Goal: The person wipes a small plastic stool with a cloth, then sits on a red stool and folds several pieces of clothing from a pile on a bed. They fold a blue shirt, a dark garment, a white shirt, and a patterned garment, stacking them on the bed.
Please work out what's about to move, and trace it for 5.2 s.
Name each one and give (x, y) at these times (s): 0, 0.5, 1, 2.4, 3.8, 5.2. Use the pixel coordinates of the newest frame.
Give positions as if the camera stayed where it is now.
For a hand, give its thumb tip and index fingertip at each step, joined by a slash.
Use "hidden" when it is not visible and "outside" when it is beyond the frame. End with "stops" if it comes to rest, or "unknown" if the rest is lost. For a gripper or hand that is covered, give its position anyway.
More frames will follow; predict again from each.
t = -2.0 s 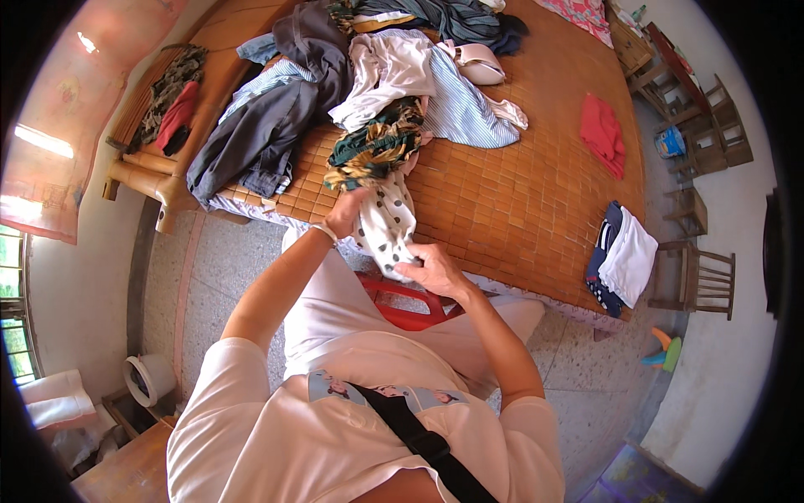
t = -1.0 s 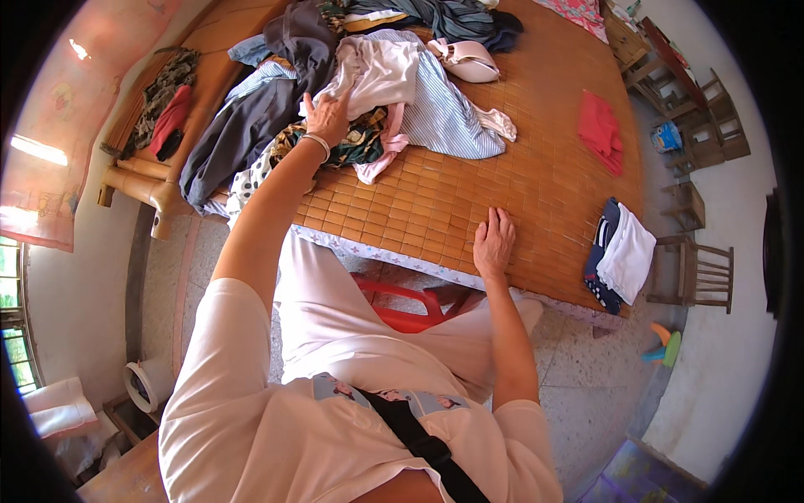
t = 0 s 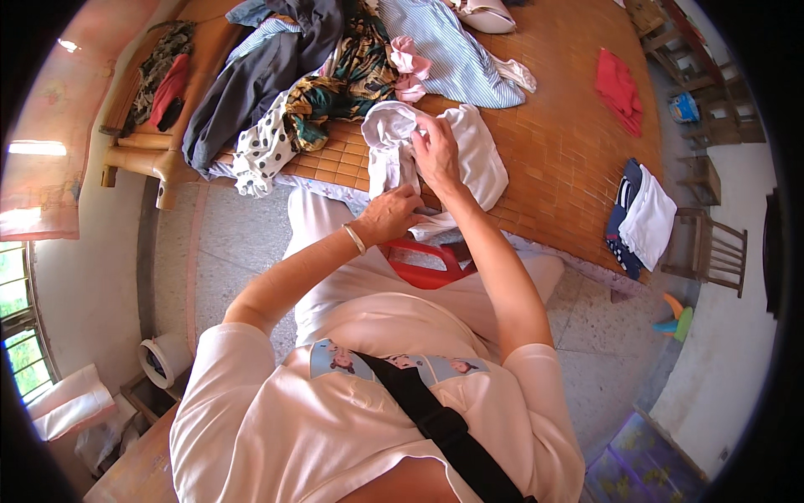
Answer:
pale pink shorts: (433, 163) (429, 167) (430, 168) (456, 163) (450, 168) (457, 177)
left hand: (420, 221)/(421, 209) (394, 205)/(398, 190) (393, 177)/(385, 160) (342, 133)/(349, 126) (369, 172)/(382, 131) (428, 137)/(425, 145)
right hand: (413, 135)/(416, 122) (411, 128)/(403, 123) (448, 113)/(453, 100) (564, 169)/(560, 157) (499, 211)/(493, 206) (524, 209)/(519, 198)

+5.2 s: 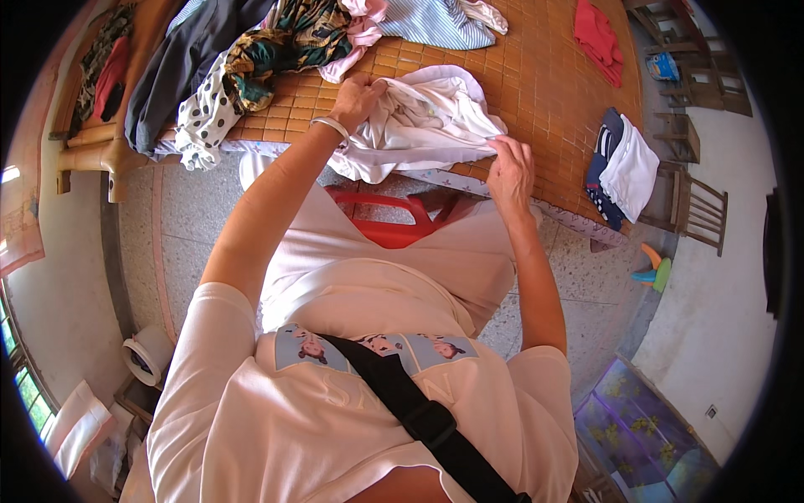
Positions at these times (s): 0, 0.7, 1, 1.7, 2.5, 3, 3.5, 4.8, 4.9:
pale pink shorts: (421, 123) (412, 122) (412, 121) (409, 123) (406, 122) (396, 103) stops
left hand: (386, 82)/(383, 91) (385, 85)/(381, 94) (386, 85)/(381, 94) (384, 86)/(380, 94) (382, 87)/(379, 84) (432, 120)/(431, 117) (426, 111)/(431, 118) (428, 118)/(436, 121) (428, 118)/(435, 122)
right hand: (498, 156)/(491, 144) (434, 114)/(432, 103) (433, 116)/(430, 109) (454, 109)/(447, 104) (452, 109)/(449, 98) (447, 105)/(454, 95) (438, 107)/(448, 93) (450, 118)/(443, 115) (451, 118)/(442, 116)

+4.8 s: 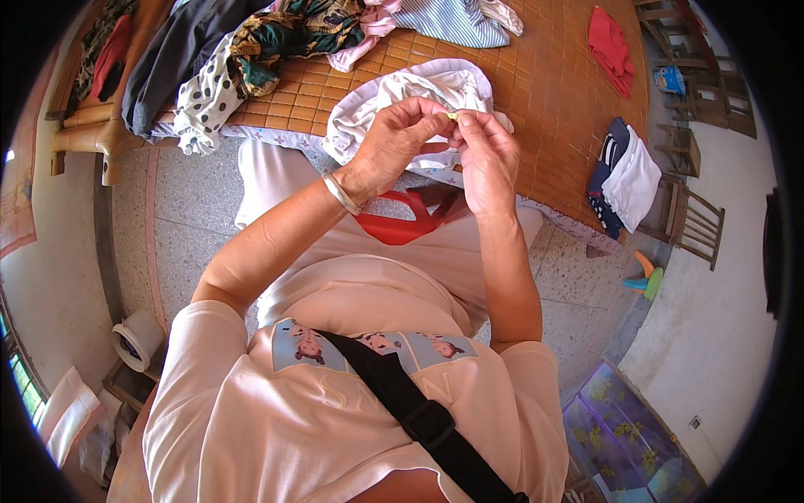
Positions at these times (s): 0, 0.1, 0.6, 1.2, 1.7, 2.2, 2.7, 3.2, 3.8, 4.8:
pale pink shorts: (410, 98) (410, 98) (410, 98) (410, 98) (410, 98) (426, 118) (423, 116) (447, 112) (566, 4) (502, 109)
left hand: (443, 116)/(450, 120) (442, 116)/(449, 120) (445, 118)/(452, 125) (449, 121)/(457, 129) (368, 116)/(365, 105) (344, 121)/(330, 105) (342, 129)/(338, 126) (300, 78)/(306, 63) unknown
right hand: (464, 118)/(456, 114) (465, 118)/(456, 115) (462, 121)/(465, 115) (469, 127)/(465, 122) (571, 232)/(567, 231) (557, 250)/(560, 248) (479, 91)/(486, 90) (600, 136)/(601, 131) (687, 97)/(690, 84) (497, 149)/(495, 134)

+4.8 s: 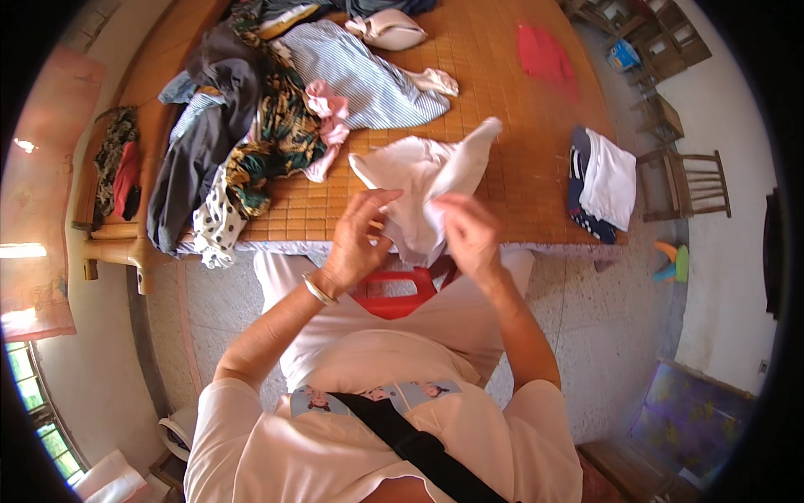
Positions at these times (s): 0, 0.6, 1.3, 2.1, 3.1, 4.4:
pale pink shorts: (421, 186) (405, 205) (385, 148) (434, 187) (427, 186) (427, 186)
folded white shirt: (609, 180) (609, 180) (609, 180) (609, 180) (609, 180) (586, 123)
left hand: (389, 233)/(402, 200) (394, 222)/(401, 202) (291, 199)/(289, 180) (324, 214)/(325, 201) (349, 234)/(346, 219) (376, 239)/(383, 233)
right hand: (448, 214)/(439, 203) (415, 245)/(432, 213) (449, 108)/(437, 99) (482, 157)/(474, 160) (571, 178)/(603, 176) (633, 122)/(620, 114)

